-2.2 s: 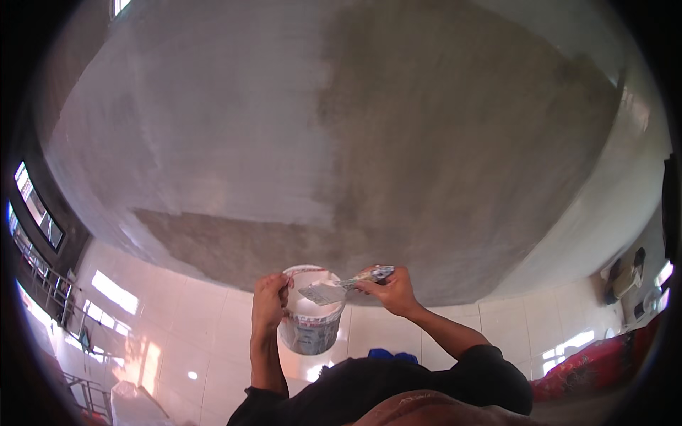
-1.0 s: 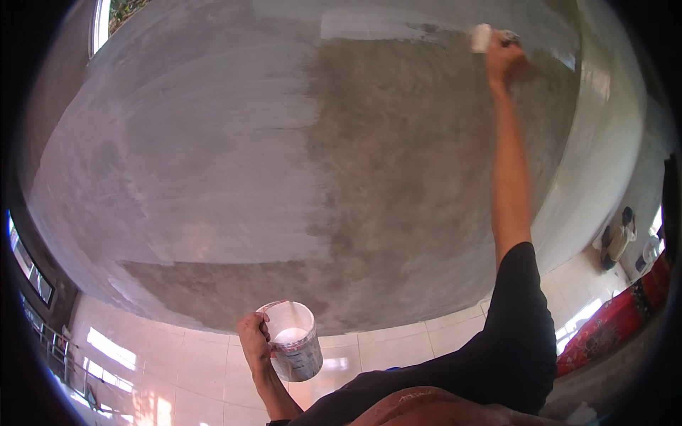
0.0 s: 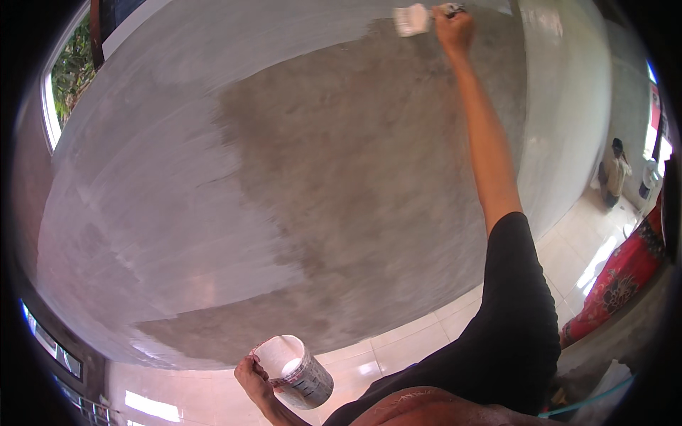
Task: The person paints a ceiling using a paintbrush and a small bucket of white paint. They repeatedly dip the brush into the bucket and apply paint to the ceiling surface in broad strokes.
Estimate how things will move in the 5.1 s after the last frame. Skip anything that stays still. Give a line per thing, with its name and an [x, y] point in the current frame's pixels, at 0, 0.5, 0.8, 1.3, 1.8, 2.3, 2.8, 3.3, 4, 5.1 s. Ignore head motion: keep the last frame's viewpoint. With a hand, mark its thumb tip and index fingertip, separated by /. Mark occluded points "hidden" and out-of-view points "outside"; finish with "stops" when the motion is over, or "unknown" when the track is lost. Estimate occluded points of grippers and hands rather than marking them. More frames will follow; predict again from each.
small white paint bucket: [295, 373] [291, 372] [296, 367] [304, 362] [296, 361] [274, 365] [275, 367] [282, 367] [293, 360] [308, 366]
wide paintbrush: [426, 17] [245, 36] [372, 21] [414, 18] [324, 17] [272, 24] [144, 87] [421, 20] [315, 319] [319, 343]
left hand: [248, 358]/[256, 364] [244, 352]/[251, 359] [245, 352]/[254, 359] [252, 345]/[260, 353] [246, 347]/[255, 356] [246, 347]/[254, 355] [245, 351]/[253, 358] [245, 348]/[252, 357] [257, 335]/[267, 347] [281, 340]/[293, 352]
right hand: [441, 8]/[448, 18] [239, 39]/[248, 40] [380, 10]/[388, 21] [409, 18]/[416, 20] [340, 2]/[346, 9] [261, 33]/[267, 29] [142, 94]/[149, 96] [439, 10]/[435, 18] [331, 317]/[322, 304] [332, 353]/[325, 342]

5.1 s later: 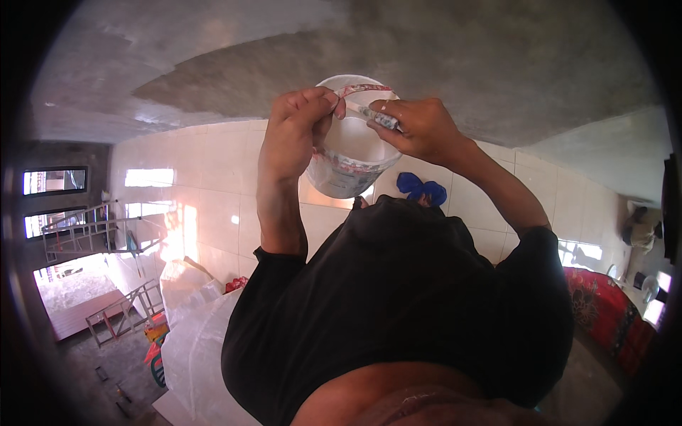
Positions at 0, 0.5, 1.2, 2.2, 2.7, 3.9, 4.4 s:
small white paint bucket: [351, 142] [344, 138] [340, 141] [339, 143] [336, 138] [312, 147] [326, 139]
left hand: [327, 96]/[338, 116] [319, 91]/[327, 108] [319, 94]/[326, 112] [312, 97]/[321, 114] [309, 95]/[316, 112] [274, 112]/[283, 122] [282, 107]/[291, 117]
right hand: [379, 131]/[377, 115] [379, 115]/[379, 106] [383, 119]/[386, 112] [378, 116]/[379, 112] [379, 115]/[380, 102] unknown

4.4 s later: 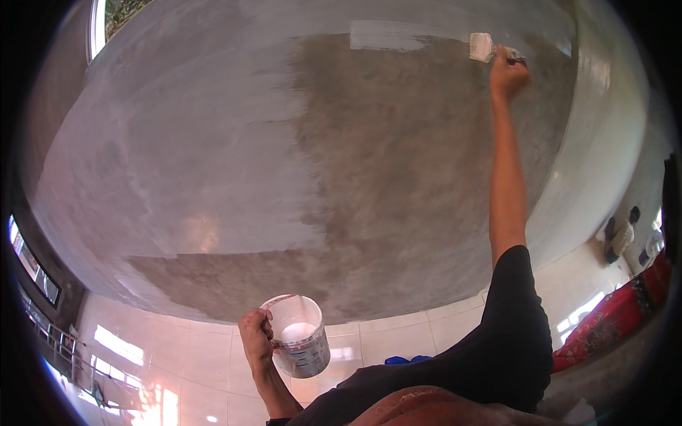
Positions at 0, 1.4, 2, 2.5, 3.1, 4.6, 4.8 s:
small white paint bucket: [297, 335] [298, 336] [305, 334] [309, 337] [311, 335] [311, 331] [309, 318]
wide paintbrush: [496, 51] [283, 33] [466, 37] [377, 20] [482, 48] [455, 74] [412, 144]
right hand: [496, 45]/[498, 58] [270, 48]/[273, 47] [470, 30]/[480, 34] [365, 30]/[370, 25] [486, 42]/[490, 46] [475, 69]/[471, 68] [436, 126]/[429, 123]

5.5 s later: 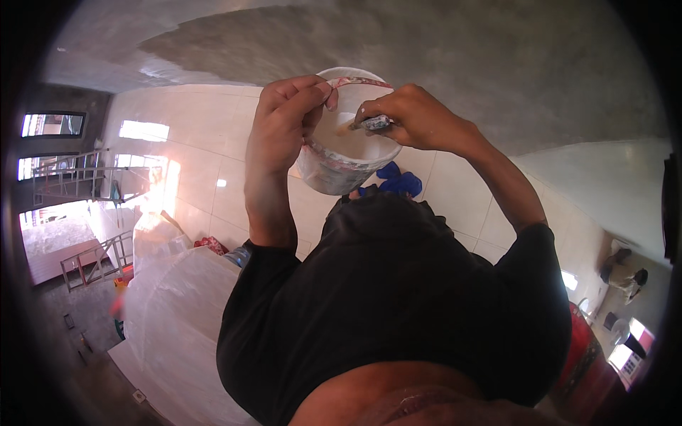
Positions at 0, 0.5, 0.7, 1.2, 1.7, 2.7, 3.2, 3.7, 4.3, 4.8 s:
small white paint bucket: [345, 136] [338, 122] [338, 120] [345, 122] [346, 128] [344, 133] [342, 134] [339, 135] [341, 137] [347, 127]
wide paintbrush: [364, 124] [363, 105] [375, 97] [377, 107] [384, 105] [386, 105] [382, 114] [372, 107] [363, 98] [384, 100]
left hand: [320, 84]/[329, 106] [323, 77]/[330, 97] [322, 78]/[330, 97] [327, 70]/[332, 90] [333, 83]/[338, 103] [327, 86]/[333, 105] [332, 87]/[337, 106] [317, 91]/[322, 109] [310, 86]/[315, 102] [316, 82]/[324, 104]
right hand: [387, 127]/[364, 120] [380, 119]/[371, 102] [379, 115]/[379, 98] [380, 109]/[382, 101] [388, 115]/[389, 99] [389, 115]/[391, 102] [391, 110]/[392, 108] [376, 114]/[378, 101] [369, 104]/[370, 97] [387, 111]/[389, 97]

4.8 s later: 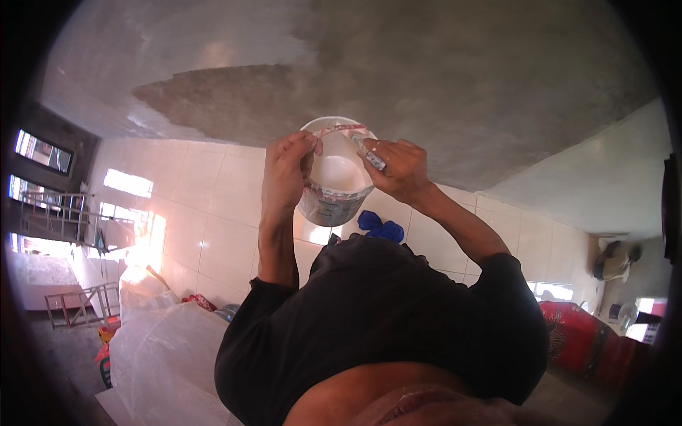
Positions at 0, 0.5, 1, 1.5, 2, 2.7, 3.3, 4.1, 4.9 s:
small white paint bucket: [337, 174] [329, 177] [328, 183] [320, 182] [283, 163] [270, 145] [272, 152] stops
wide paintbrush: [363, 150] [359, 152] [350, 156] [345, 149] [320, 147] [298, 133] [303, 130] hidden hidden
left hand: [310, 137]/[317, 155] [314, 135]/[322, 152] [314, 144]/[322, 160] [308, 143]/[318, 156] [281, 127]/[286, 142] [262, 111]/[265, 125] [255, 108]/[258, 123] [247, 114]/[252, 127] [251, 119]/[255, 131]
right hand: [367, 160]/[367, 147] [363, 152]/[364, 150] [354, 151]/[356, 152] [347, 155]/[346, 145] [323, 145]/[327, 142] [302, 132]/[306, 129] [311, 132]/[314, 127] unknown

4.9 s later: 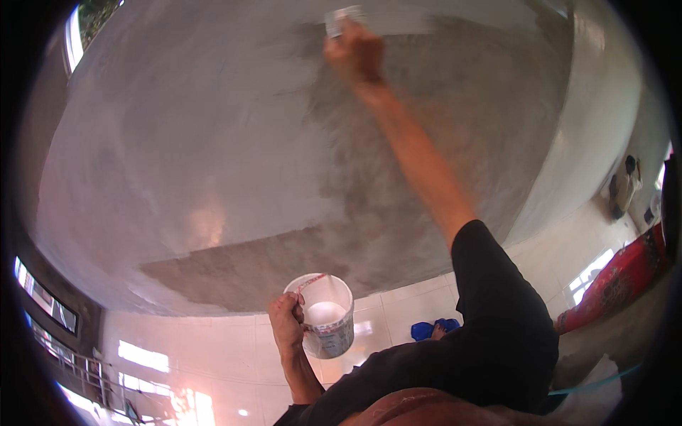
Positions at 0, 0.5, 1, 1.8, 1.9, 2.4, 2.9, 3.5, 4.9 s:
small white paint bucket: [323, 316] [325, 316] [330, 315] [334, 318] [334, 318] [334, 316] [342, 315] [337, 316] [334, 309]
wide paintbrush: [344, 23] [306, 21] [276, 26] [493, 13] [473, 6] [399, 5] outside [512, 21] [391, 231]
left hand: [292, 294]/[300, 303] [285, 296]/[293, 305] [290, 298]/[296, 307] [279, 301]/[289, 311] [281, 298]/[290, 309] [277, 300]/[286, 310] [284, 292]/[293, 305] [281, 297]/[291, 309] [298, 296]/[304, 304]
right hand: [338, 33]/[343, 26] [313, 17]/[316, 15] [260, 49]/[259, 41] [484, 10]/[486, 9] [469, 7]/[473, 3] outside outside [521, 22]/[522, 22] [406, 223]/[401, 212]

